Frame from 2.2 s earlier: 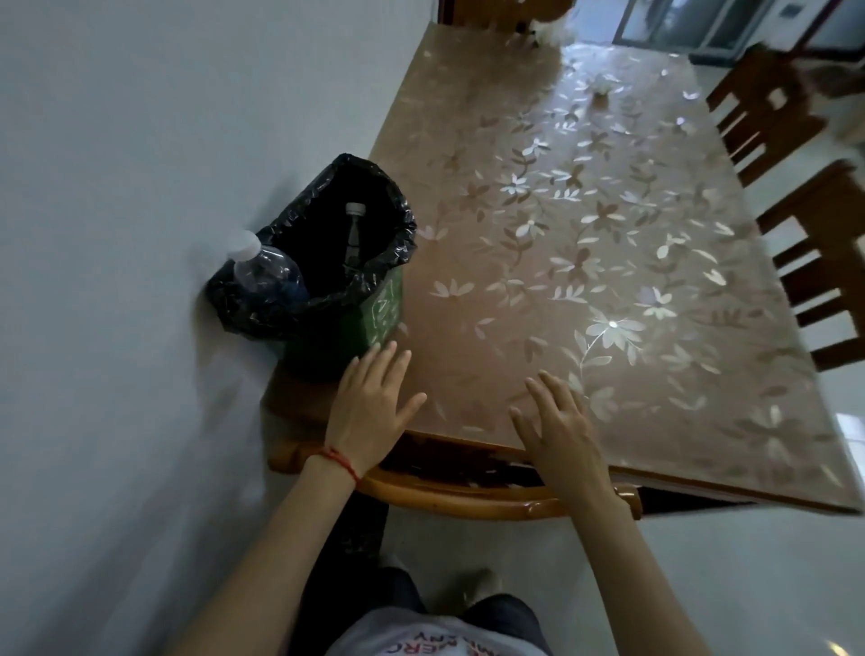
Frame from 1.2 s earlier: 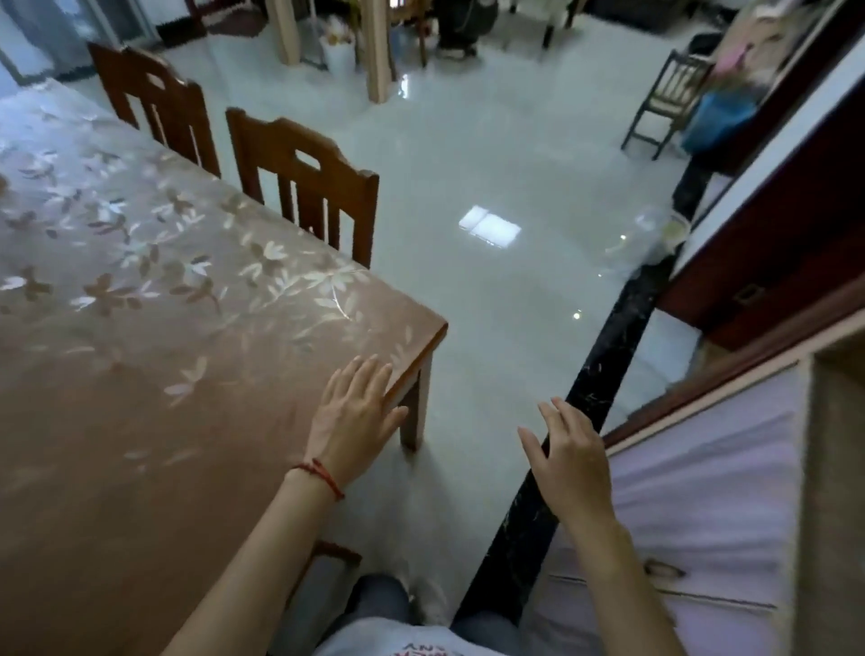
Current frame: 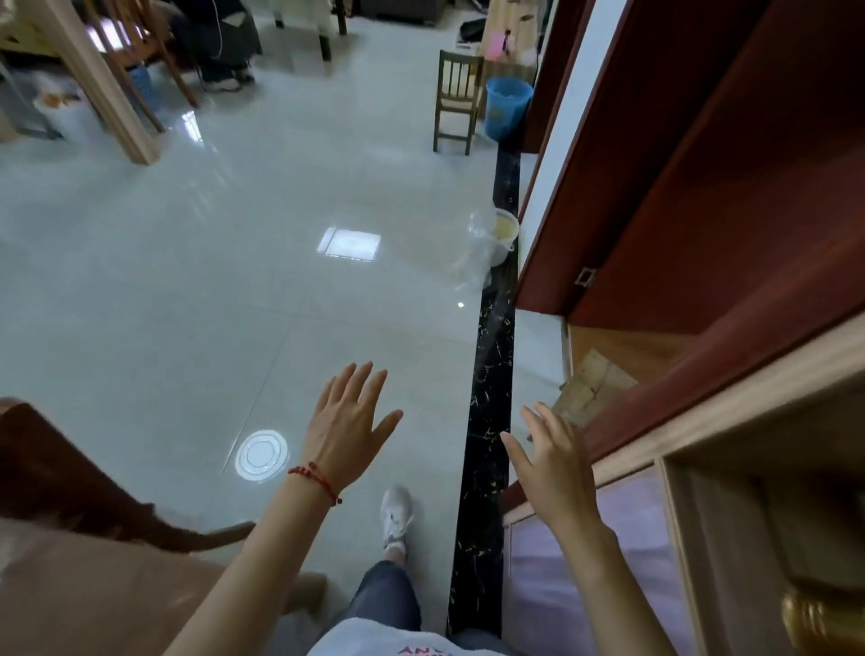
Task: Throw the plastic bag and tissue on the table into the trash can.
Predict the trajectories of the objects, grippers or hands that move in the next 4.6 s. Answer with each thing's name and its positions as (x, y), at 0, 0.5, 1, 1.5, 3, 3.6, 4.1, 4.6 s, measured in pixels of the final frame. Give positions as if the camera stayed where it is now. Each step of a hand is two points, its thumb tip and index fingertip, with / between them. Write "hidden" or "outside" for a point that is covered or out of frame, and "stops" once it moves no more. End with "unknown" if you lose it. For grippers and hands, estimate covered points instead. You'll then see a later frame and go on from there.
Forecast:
left hand: (403, 398)/(378, 388) (402, 234)/(385, 244) (395, 170)/(377, 191) (345, 162)/(328, 192) (18, 126)/(17, 165) outside outside outside
right hand: (505, 432)/(524, 411) (488, 268)/(504, 253) (470, 184)/(479, 176) (408, 142)/(408, 148) (76, 96)/(82, 103) outside outside outside

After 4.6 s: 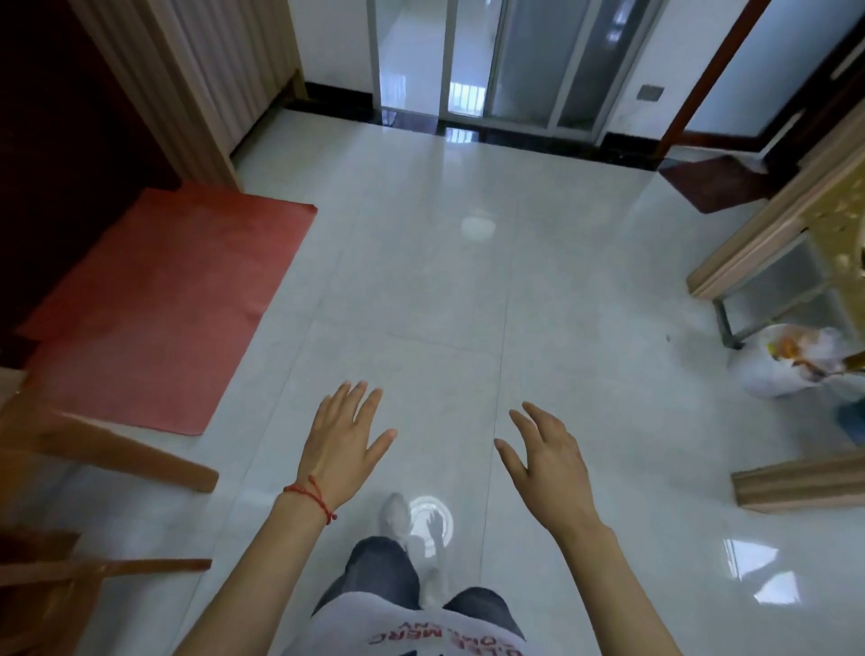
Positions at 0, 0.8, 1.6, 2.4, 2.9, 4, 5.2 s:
left hand: (397, 419)/(374, 396) (306, 245)/(292, 263) (177, 213)/(172, 252) outside outside outside outside
right hand: (500, 444)/(515, 422) (389, 223)/(402, 224) (240, 176)/(236, 170) (28, 130)/(45, 140) outside outside outside

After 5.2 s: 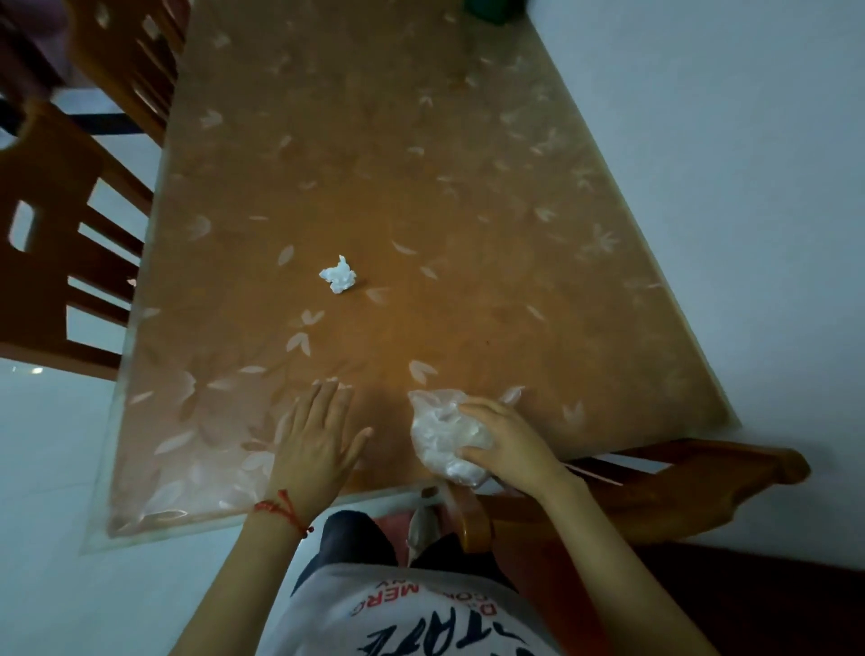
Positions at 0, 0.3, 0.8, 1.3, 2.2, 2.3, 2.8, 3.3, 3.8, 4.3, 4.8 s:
clear plastic bag: (451, 436) (450, 433) (455, 438) (440, 433) (407, 419) (407, 421) (405, 425) (394, 392) (409, 362) (421, 359) (414, 368)
left hand: (371, 416)/(344, 404) (348, 402)/(326, 394) (361, 380)/(338, 372) (348, 382)/(327, 372) (324, 376)/(307, 375) (324, 375)/(306, 375) (319, 378)/(301, 378) (315, 378)/(297, 374) (324, 306)/(307, 303) (352, 287)/(344, 266) (335, 288)/(334, 296)
right hand: (457, 444)/(455, 397) (459, 436)/(461, 387) (487, 421)/(510, 407) (452, 411)/(476, 419) (410, 391)/(447, 386) (408, 397)/(436, 391) (423, 388)/(428, 385) (422, 356)/(420, 360) (439, 327)/(438, 329) (450, 328)/(450, 325) (442, 333)/(440, 331)

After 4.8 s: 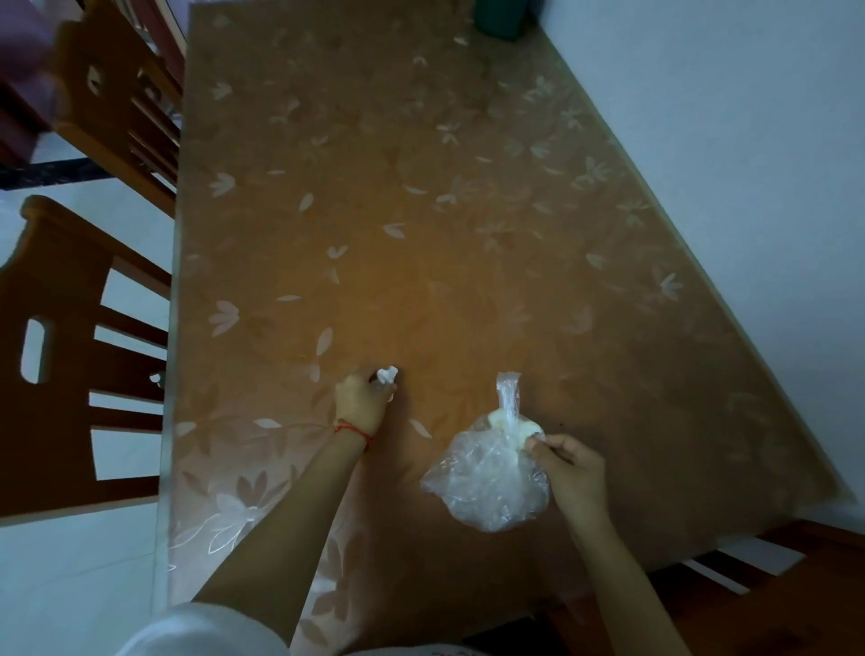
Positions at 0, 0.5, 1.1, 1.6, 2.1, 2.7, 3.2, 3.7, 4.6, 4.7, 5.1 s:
clear plastic bag: (491, 472) (456, 498) (374, 620) outside outside outside outside outside outside outside outside
crumpled white tissue: (387, 377) (333, 456) outside outside outside outside outside outside outside outside outside
left hand: (389, 380)/(389, 390) (348, 455)/(339, 446) outside outside outside outside outside outside outside outside outside
right hand: (526, 440)/(525, 439) (490, 455)/(490, 458) (384, 548)/(388, 562) outside outside outside outside outside outside outside outside

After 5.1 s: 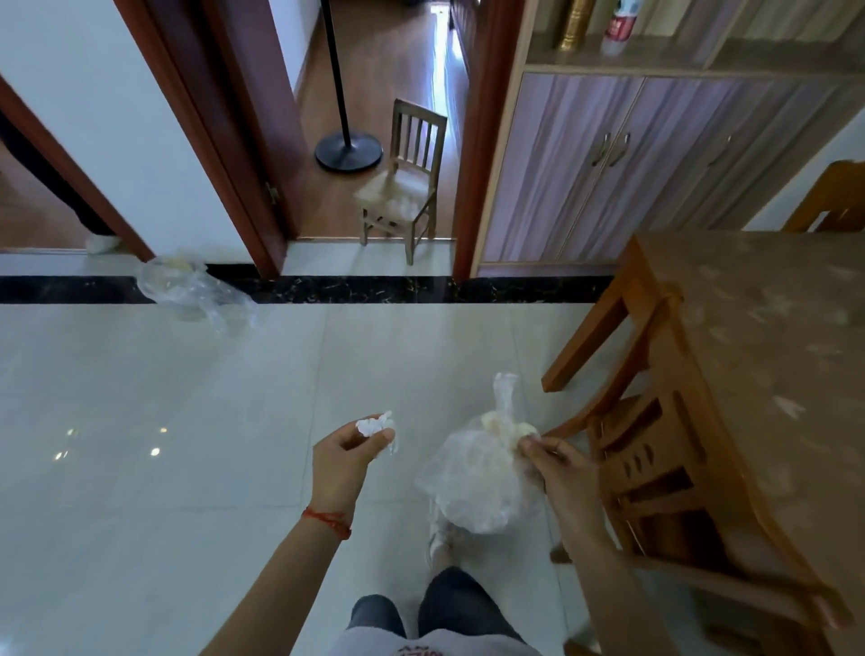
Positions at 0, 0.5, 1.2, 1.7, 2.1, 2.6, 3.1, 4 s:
clear plastic bag: (481, 473) (488, 270) (485, 156) (537, 122) (582, 126) (631, 127) (677, 134) (843, 120)
crumpled white tissue: (377, 426) (410, 252) (435, 140) (496, 107) (556, 98) (622, 107) (678, 103) (821, 111)
left hand: (390, 433)/(390, 423) (422, 245)/(424, 233) (444, 127)/(444, 121) (503, 96)/(506, 92) (562, 95)/(570, 80) (625, 102)/(634, 93) (680, 106)/(686, 87) (828, 105)/(838, 101)
right hand: (520, 439)/(520, 447) (517, 248)/(515, 251) (512, 146)/(509, 145) (564, 117)/(560, 113) (609, 127)/(606, 122) (656, 130)/(652, 130) (705, 136)/(697, 139) outside

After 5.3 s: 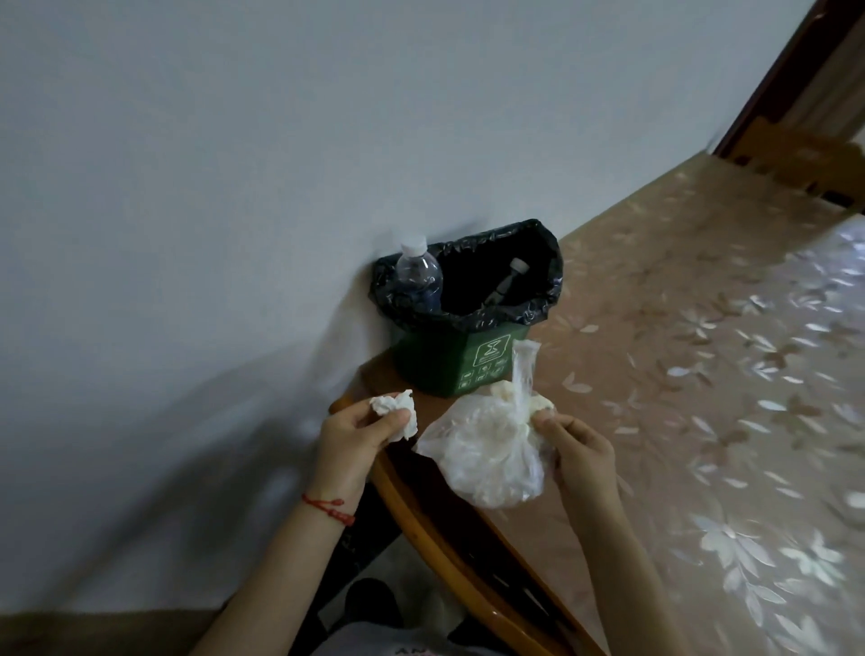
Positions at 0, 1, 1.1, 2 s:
clear plastic bag: (487, 445) (503, 425) (500, 423) (485, 279)
crumpled white tissue: (396, 410) (475, 280) (472, 304) hidden
left hand: (407, 411)/(404, 397) (475, 264)/(479, 256) (467, 266)/(460, 252) (407, 363)/(397, 360)
right hand: (530, 419)/(531, 427) (547, 407)/(543, 412) (544, 405)/(541, 412) (530, 266)/(529, 272)

